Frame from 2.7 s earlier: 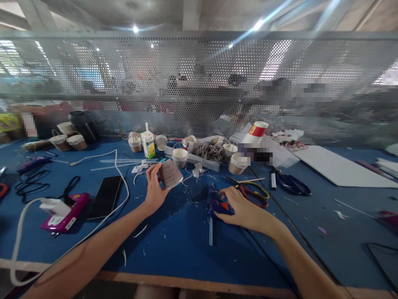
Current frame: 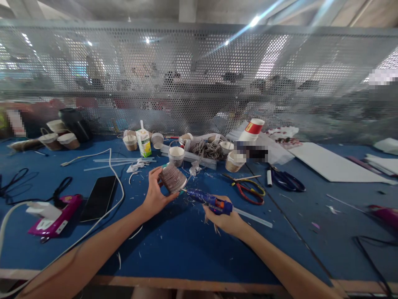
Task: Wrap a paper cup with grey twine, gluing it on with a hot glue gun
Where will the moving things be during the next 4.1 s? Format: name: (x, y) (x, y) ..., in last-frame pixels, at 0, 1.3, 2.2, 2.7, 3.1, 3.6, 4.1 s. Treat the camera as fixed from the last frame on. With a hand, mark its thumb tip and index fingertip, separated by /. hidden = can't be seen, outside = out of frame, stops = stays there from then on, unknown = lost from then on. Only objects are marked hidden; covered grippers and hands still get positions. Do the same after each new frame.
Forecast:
twine-wrapped paper cup: (173, 179) (174, 179) (176, 183) (178, 183) (181, 186) stops
blue hot glue gun: (213, 202) (220, 196) (208, 198) stops
left hand: (193, 192)/(178, 169) (191, 192)/(177, 170) (193, 202)/(179, 171) (196, 198)/(186, 168) (196, 201)/(190, 171) stops
right hand: (216, 206)/(223, 215) (219, 200)/(226, 202) (215, 198)/(212, 175) (216, 195)/(217, 199) (218, 191)/(217, 195) (214, 192)/(214, 196) (212, 192)/(210, 192)

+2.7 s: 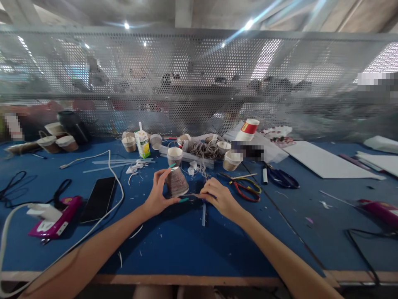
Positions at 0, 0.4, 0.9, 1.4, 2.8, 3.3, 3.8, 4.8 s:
twine-wrapped paper cup: (177, 183) (180, 186) (180, 186) (180, 186) (177, 184) (178, 184) (178, 184) (181, 190)
left hand: (195, 197)/(185, 168) (195, 200)/(188, 171) (196, 202)/(188, 171) (195, 202)/(188, 172) (192, 194)/(188, 171) (191, 196)/(187, 171) (193, 197)/(186, 172) (196, 208)/(190, 175)
right hand: (215, 194)/(215, 198) (216, 190)/(215, 193) (212, 191)/(212, 195) (210, 191)/(209, 191) (218, 198)/(205, 195) (223, 193)/(209, 190) (227, 183)/(223, 196) (204, 200)/(205, 169)

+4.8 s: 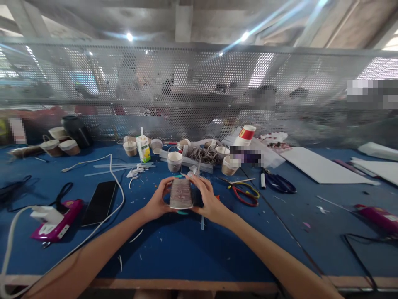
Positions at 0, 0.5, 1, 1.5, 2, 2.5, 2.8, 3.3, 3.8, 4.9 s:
twine-wrapped paper cup: (181, 194) (183, 192) (162, 173) (150, 171) (164, 177) (165, 178) stops
blue hot glue gun: (203, 202) (203, 202) (203, 202) (203, 202) (209, 200) (215, 186) (205, 201) (205, 197) (205, 198) (204, 202)
left hand: (196, 212)/(190, 179) (196, 207)/(191, 176) (181, 183)/(165, 165) (172, 175)/(153, 165) (182, 187)/(165, 169) (183, 187)/(169, 167) (185, 188)/(169, 171) stops
right hand: (203, 204)/(204, 173) (206, 201)/(201, 172) (204, 200)/(201, 188) (217, 189)/(215, 177) (233, 212)/(230, 203) (222, 187)/(227, 193) (211, 201)/(218, 208) (209, 200)/(216, 204) (211, 203)/(219, 206) (212, 207)/(220, 211)

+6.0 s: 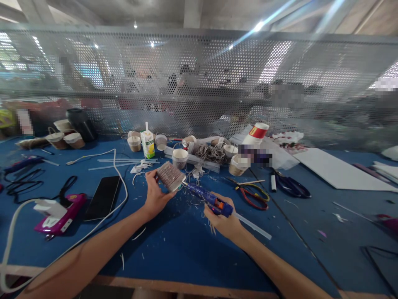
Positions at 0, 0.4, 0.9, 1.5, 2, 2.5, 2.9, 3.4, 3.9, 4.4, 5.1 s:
twine-wrapped paper cup: (170, 176) (171, 176) (170, 176) (170, 176) (170, 176) (169, 174) (173, 183) (177, 182) (179, 185) (180, 185) (177, 183)
left hand: (190, 187)/(175, 170) (190, 188)/(175, 170) (190, 188)/(174, 170) (190, 187)/(175, 170) (189, 187)/(174, 168) (186, 186)/(173, 164) (191, 196)/(174, 170) (188, 191)/(186, 168) (191, 195)/(190, 170) stops
right hand: (218, 204)/(228, 207) (220, 205)/(229, 209) (219, 204)/(227, 207) (220, 206)/(229, 210) (221, 203)/(228, 209) (233, 211)/(234, 194) (204, 210)/(206, 184) (209, 197)/(211, 205) (212, 192)/(213, 199) (211, 194)/(210, 198) (225, 217)/(215, 213)

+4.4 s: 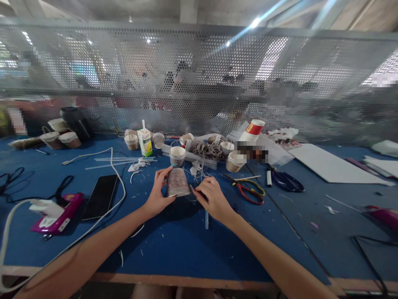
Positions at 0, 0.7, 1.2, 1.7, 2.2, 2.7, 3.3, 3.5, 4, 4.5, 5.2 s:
right hand: (208, 191)/(208, 194) (223, 212)/(212, 209) (222, 206)/(215, 196) (221, 208)/(213, 201) (221, 206)/(216, 199) (220, 202)/(216, 197) (221, 199)/(220, 197) (223, 198)/(221, 195) (225, 193)/(225, 192) (223, 200)/(215, 203) (218, 203)/(211, 207)

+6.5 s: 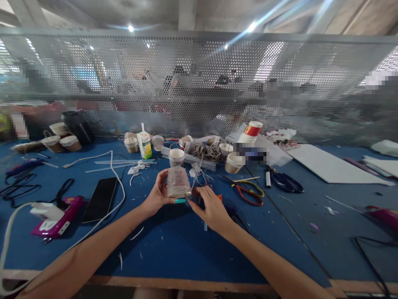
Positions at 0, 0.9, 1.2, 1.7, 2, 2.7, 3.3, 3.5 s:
twine-wrapped paper cup: (178, 183) (182, 189) (181, 190) (174, 184) (174, 188) (174, 189) (174, 188) (177, 191)
blue hot glue gun: (213, 200) (213, 200) (213, 200) (209, 198) (224, 182) (224, 186) (232, 184) (233, 184)
left hand: (194, 201)/(184, 171) (194, 198)/(187, 170) (192, 198)/(189, 173) (192, 193)/(179, 169) (191, 205)/(186, 174) (191, 202)/(190, 177) (187, 184)/(187, 167) (205, 181)/(203, 168)
right hand: (206, 198)/(207, 197) (205, 193)/(210, 193) (222, 198)/(233, 190) (233, 204)/(230, 199) (231, 185)/(232, 192) (222, 191)/(225, 193) (229, 179)/(233, 188) (231, 177)/(233, 187)

